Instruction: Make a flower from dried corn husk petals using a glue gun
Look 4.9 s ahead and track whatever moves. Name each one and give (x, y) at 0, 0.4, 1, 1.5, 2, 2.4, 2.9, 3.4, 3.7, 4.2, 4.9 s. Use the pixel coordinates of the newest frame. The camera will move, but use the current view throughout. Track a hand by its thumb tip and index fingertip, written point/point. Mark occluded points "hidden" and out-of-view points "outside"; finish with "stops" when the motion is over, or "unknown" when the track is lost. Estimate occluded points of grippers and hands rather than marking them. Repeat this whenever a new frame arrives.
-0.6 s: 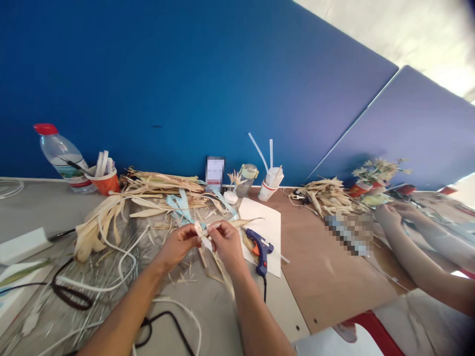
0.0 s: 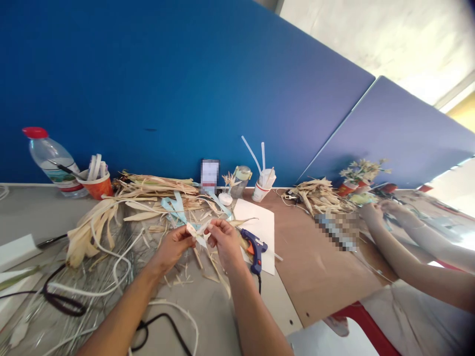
corn husk flower: (198, 234) (194, 233) (195, 232) (193, 230) (188, 227) stops
blue hot glue gun: (255, 248) (250, 252) (253, 244) (279, 239) (238, 217) (232, 229) (223, 236) stops
left hand: (199, 237)/(199, 236) (195, 235)/(192, 238) (198, 235)/(192, 237) (196, 233)/(191, 237) (188, 230)/(185, 231) stops
right hand: (209, 224)/(211, 226) (245, 232)/(243, 234) (252, 251)/(258, 259) (277, 246)/(277, 247) (243, 229)/(228, 224) (228, 240)/(221, 242) (219, 246)/(220, 248) (217, 247)/(221, 251) (215, 248)/(221, 253) (216, 246)/(220, 251) (215, 246)/(216, 247)

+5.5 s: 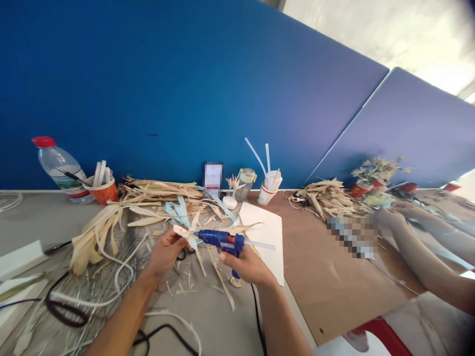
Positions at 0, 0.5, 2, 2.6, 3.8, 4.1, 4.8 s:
blue hot glue gun: (224, 243) (224, 243) (223, 242) (236, 236) (264, 254) (266, 254) (260, 256)
right hand: (219, 255)/(221, 256) (219, 255)/(223, 259) (217, 254)/(217, 254) (232, 244)/(224, 242) (265, 251)/(264, 254) (263, 250)/(263, 256) (226, 242)/(219, 239)

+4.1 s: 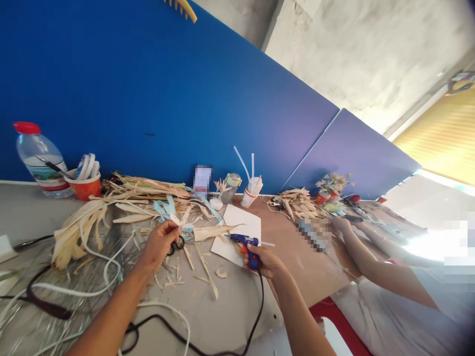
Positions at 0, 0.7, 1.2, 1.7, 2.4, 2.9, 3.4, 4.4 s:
corn husk flower: (180, 223) (183, 226) (188, 229) (193, 234) (196, 233) (195, 232) (192, 229) (193, 226)
left hand: (184, 227)/(180, 231) (186, 229)/(182, 233) (190, 234)/(186, 237) (194, 239)/(192, 239) (196, 241)/(193, 240) (194, 240)/(191, 240) (192, 234)/(187, 237) (187, 234)/(193, 230)
right hand: (245, 244)/(245, 250) (215, 235)/(209, 233) (195, 232)/(193, 230) (199, 228)/(199, 233) (201, 226)/(201, 234) (200, 227)/(199, 234) (200, 228)/(199, 227) (198, 231)/(204, 225)

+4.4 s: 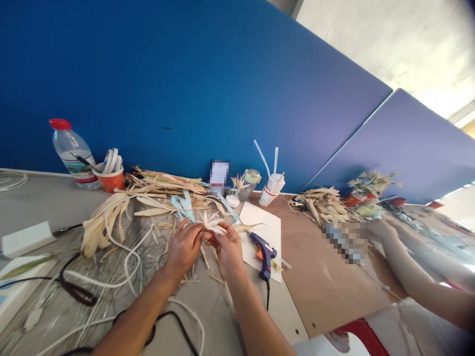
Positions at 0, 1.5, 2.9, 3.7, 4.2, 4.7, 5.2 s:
corn husk flower: (209, 224) (207, 225) (213, 226) (214, 228) (217, 231) stops
left hand: (202, 233)/(209, 228) (202, 231)/(203, 221) (208, 234)/(209, 226) (209, 235)/(211, 228) (212, 238)/(220, 241) (213, 243)/(216, 248) (211, 237)/(214, 241)
right hand: (214, 231)/(220, 224) (208, 231)/(209, 233) (213, 233)/(211, 239) (221, 234)/(216, 226) (223, 228)/(224, 237) (223, 233)/(229, 241) (227, 223)/(220, 236)

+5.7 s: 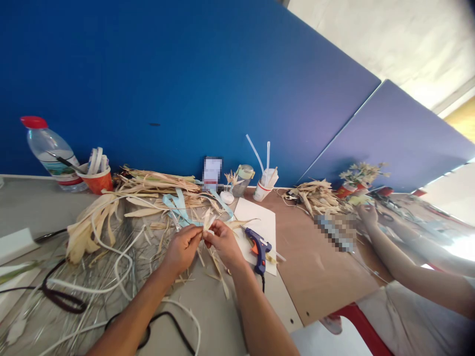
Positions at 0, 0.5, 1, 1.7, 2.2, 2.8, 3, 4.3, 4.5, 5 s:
right hand: (202, 234)/(206, 231) (204, 237)/(205, 227) (207, 230)/(207, 231) (211, 228)/(212, 232) (210, 232)/(210, 234) (211, 228)/(214, 232) (209, 228)/(212, 232) (210, 230)/(216, 238) (211, 231)/(215, 238) (211, 236)/(211, 240)

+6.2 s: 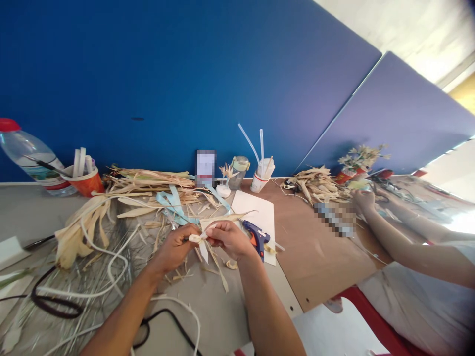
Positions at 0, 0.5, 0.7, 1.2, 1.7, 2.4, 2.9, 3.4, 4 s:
corn husk flower: (201, 240) (204, 240) (205, 240) (200, 234) (202, 227) (205, 229) (198, 221) stops
left hand: (201, 238)/(200, 245) (202, 240)/(201, 247) (201, 241)/(201, 246) (200, 237)/(199, 240) (200, 236)/(204, 240) (201, 236)/(206, 237) (200, 231)/(204, 232) (197, 229)/(202, 229) (193, 227)/(200, 230)
right hand: (207, 231)/(207, 237) (210, 230)/(214, 236) (217, 224)/(221, 232) (208, 229)/(207, 231) (205, 227)/(211, 234) (207, 227)/(214, 233) (211, 220)/(207, 221) (207, 222)/(205, 223) (207, 223)/(208, 225)

